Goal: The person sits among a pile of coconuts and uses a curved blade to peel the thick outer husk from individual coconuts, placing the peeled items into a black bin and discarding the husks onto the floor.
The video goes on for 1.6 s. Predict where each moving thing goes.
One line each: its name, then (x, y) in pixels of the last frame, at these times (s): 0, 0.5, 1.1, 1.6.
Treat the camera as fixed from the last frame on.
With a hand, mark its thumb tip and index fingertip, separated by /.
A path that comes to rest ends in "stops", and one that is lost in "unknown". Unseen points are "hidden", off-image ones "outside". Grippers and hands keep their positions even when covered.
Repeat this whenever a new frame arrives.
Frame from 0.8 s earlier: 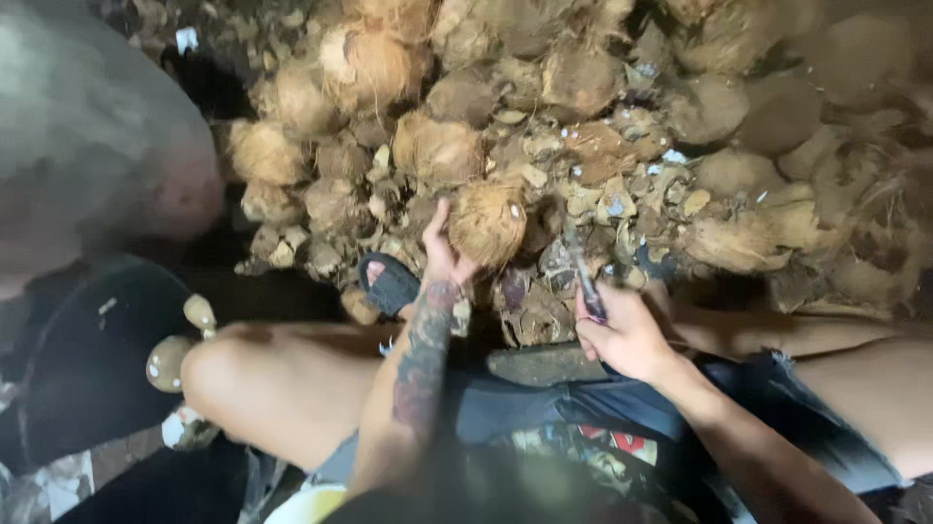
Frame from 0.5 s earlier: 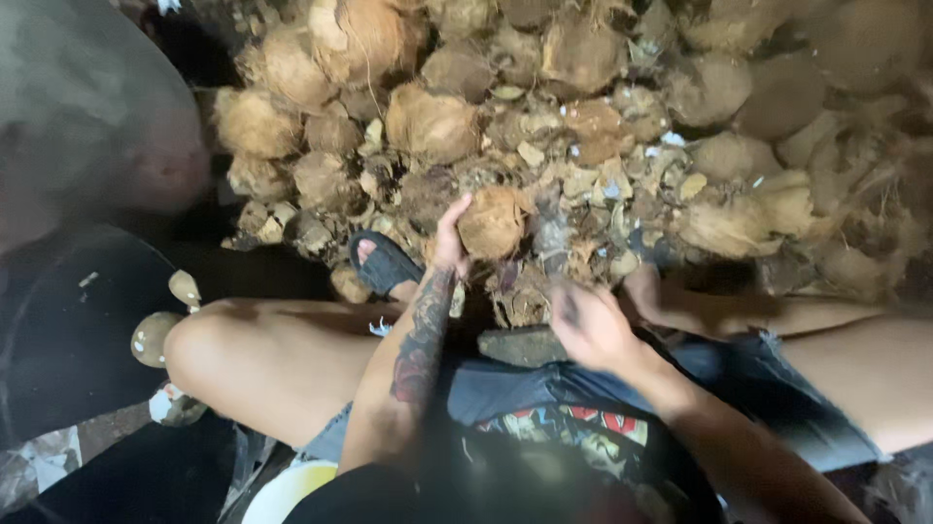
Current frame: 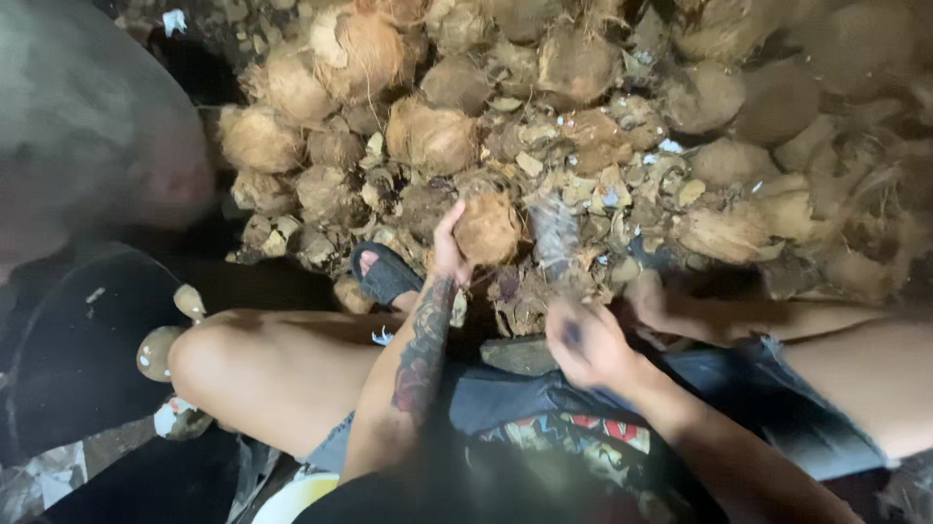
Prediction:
metal blade with dark handle: (561, 277) (532, 277) (539, 284) (576, 297)
right hand: (545, 324)/(553, 334) (544, 335)/(553, 332) (543, 334)/(554, 350) (568, 326)/(570, 324)

